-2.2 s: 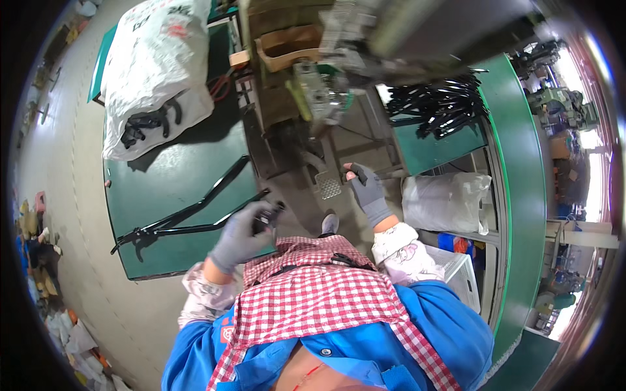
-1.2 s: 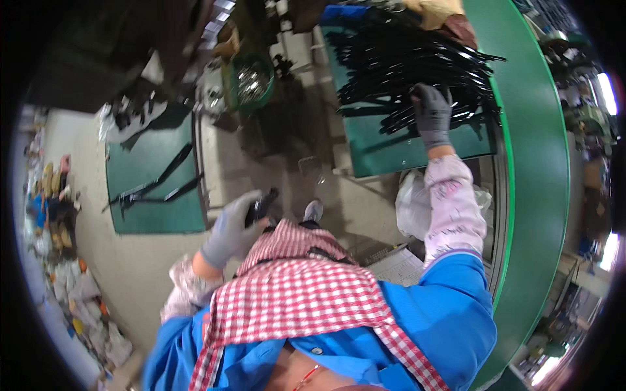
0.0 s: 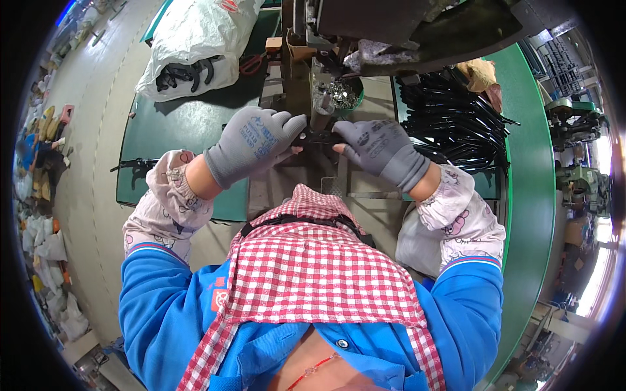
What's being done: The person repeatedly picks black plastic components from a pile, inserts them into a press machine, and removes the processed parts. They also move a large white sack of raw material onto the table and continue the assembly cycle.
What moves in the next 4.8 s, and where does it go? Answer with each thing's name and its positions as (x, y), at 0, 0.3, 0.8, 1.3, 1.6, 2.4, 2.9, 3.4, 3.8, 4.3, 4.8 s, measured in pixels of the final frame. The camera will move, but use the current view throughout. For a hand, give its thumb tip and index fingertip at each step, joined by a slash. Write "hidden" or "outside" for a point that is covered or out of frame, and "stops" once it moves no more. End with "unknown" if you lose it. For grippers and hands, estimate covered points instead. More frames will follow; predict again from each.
black curved plastic handle piece: (298, 138) (300, 105) (316, 84) (296, 73) (304, 78) (308, 93) (308, 89) (315, 78) (313, 73) (137, 168) (139, 164)
bent black metal tube: (331, 138) (339, 108) (347, 89) (349, 91) (369, 99) (348, 98) (343, 96) (362, 154) (360, 156) (212, 174) (198, 158)
left hand: (293, 149)/(300, 119) (291, 118)/(300, 88) (303, 96)/(309, 72) (300, 85)/(303, 67) (294, 91)/(302, 77) (293, 105)/(304, 82) (296, 100)/(304, 83) (321, 110)/(324, 88) (374, 163)/(377, 167) (201, 164)/(207, 165) (187, 147)/(163, 146)
right hand: (335, 149)/(345, 132) (344, 123)/(363, 111) (349, 100)/(359, 80) (343, 98)/(344, 78) (345, 87)/(340, 91) (345, 113)/(358, 102) (341, 105)/(357, 116) (348, 96)/(348, 95) (343, 99)/(349, 99) (356, 106)/(356, 100) (357, 119)/(362, 115)

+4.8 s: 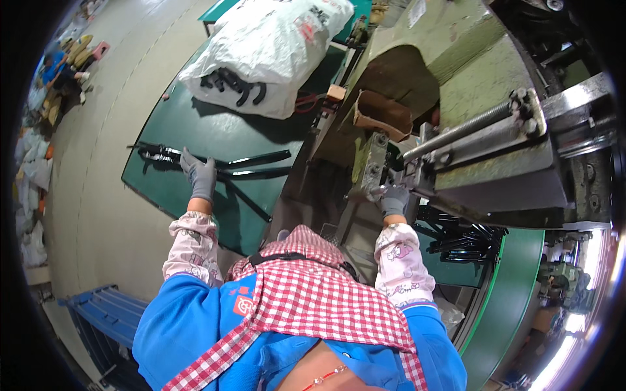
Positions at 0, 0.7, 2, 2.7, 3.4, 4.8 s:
bent black metal tube: (224, 179) (244, 188) stops
black curved plastic handle piece: hidden hidden (270, 145) (364, 261) (365, 268) (369, 193)
bent black metal tube: hidden hidden hidden (461, 236) (468, 238) (391, 197)
left hand: (212, 158)/(188, 147) (268, 100)/(271, 97) (271, 159)/(272, 163) (375, 284)/(373, 264) (387, 289)/(378, 263) (349, 194)/(366, 171)
right hand: (382, 188)/(387, 184) (381, 193)/(386, 190) (377, 185)/(376, 184) (462, 237)/(469, 227) (470, 240)/(476, 231) (383, 202)/(393, 185)

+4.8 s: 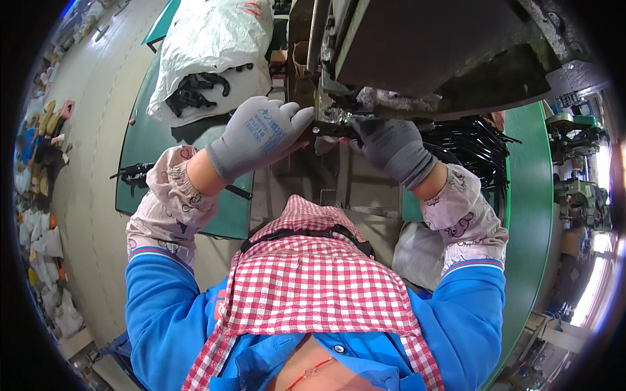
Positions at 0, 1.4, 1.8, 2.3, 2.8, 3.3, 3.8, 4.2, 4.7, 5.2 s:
black curved plastic handle piece: (312, 129) (293, 72) (140, 180) (133, 190) (133, 190) (133, 190) (133, 190) hidden hidden hidden
bent black metal tube: (348, 131) (368, 164) (217, 169) (196, 174) (196, 174) (196, 174) (196, 174) hidden hidden hidden
large white woven sack: (213, 54) (213, 54) (213, 54) (213, 54) (213, 54) (213, 54) (213, 54) (213, 54) (213, 54) (239, 39)
left hand: (302, 141)/(310, 112) (392, 196)/(393, 200) (204, 165)/(209, 165) (208, 224)/(201, 217) (139, 262)/(139, 254) (90, 229)/(93, 220) (73, 188)/(77, 182) (87, 115)/(96, 110) (147, 31)/(155, 31) (189, 3)/(196, 4)
right hand: (344, 140)/(352, 121) (356, 104)/(360, 101) (356, 113)/(351, 111) (362, 106)/(358, 104) (402, 118)/(397, 134) (114, 172)/(120, 162) (66, 175)/(79, 169) (85, 116)/(101, 110) (121, 20)/(137, 15) outside

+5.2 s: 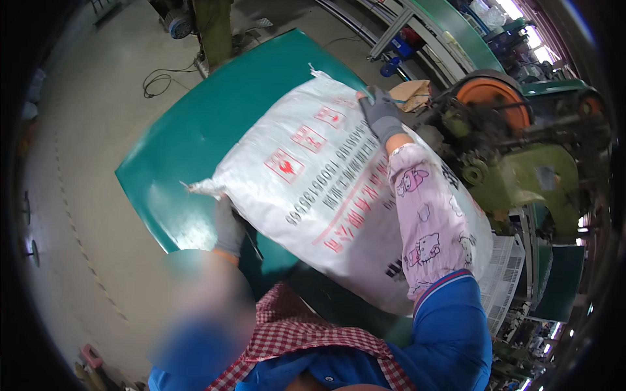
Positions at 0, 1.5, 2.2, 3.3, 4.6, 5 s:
large white woven sack: (337, 186) (436, 189) (418, 204) (379, 169) stops

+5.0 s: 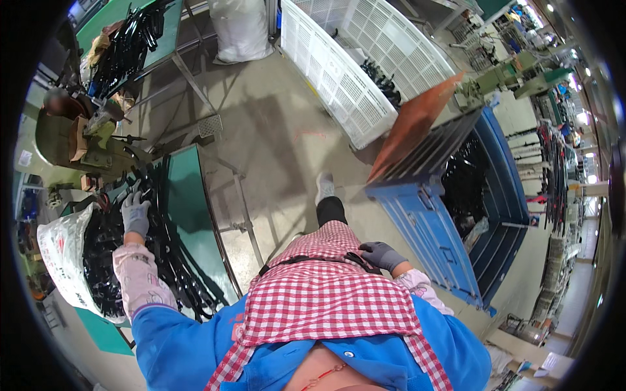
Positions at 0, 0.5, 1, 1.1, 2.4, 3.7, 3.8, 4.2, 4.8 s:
black curved plastic handle piece: hidden (153, 96) (125, 49) (120, 53) (124, 36) (91, 53) (88, 61) (71, 78) (79, 92)
bent black metal tube: hidden hidden hidden hidden (142, 47) (102, 57) (99, 64) (82, 75) (91, 84)
left hand: (144, 213)/(148, 205) (176, 145)/(167, 136) (173, 95)/(157, 98) (171, 95)/(152, 101) (154, 63)/(142, 75) (128, 94)/(113, 101) (125, 102)/(110, 109) (97, 114)/(86, 119) (100, 128)/(93, 129)
right hand: (360, 252)/(361, 246) (285, 87)/(286, 88) (131, 102)/(129, 103) (127, 104)/(124, 103) (146, 53)/(143, 58) (121, 66)/(112, 74) (119, 71)/(109, 78) (98, 82)/(90, 86) (104, 92)/(103, 93)

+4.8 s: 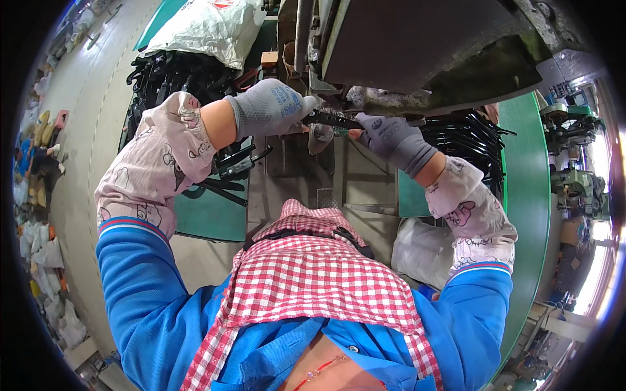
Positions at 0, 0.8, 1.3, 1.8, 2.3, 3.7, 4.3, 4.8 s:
black curved plastic handle piece: (313, 116) (319, 110) (304, 87) (138, 201) (140, 187) (140, 200) stops
bent black metal tube: (350, 124) (373, 188) (372, 182) (207, 201) (211, 197) (238, 205) stops
black curved plastic handle piece: hidden hidden hidden hidden hidden (372, 212) (380, 210) (336, 203)
bent black metal tube: hidden hidden hidden hidden hidden (451, 186) (441, 173) (391, 192)
left hand: (295, 120)/(303, 101) (299, 115)/(307, 103) (391, 193)/(394, 197) (190, 193)/(198, 196) (167, 169)/(161, 174) (379, 228)/(369, 209) (377, 227)/(377, 200) (331, 223)/(336, 191)
right hand: (348, 133)/(359, 121) (344, 139)/(342, 148) (346, 112)/(348, 112) (350, 109)/(355, 103) (340, 116)/(339, 113) (450, 189)/(452, 176) (444, 188)/(444, 172) (407, 196)/(403, 185)

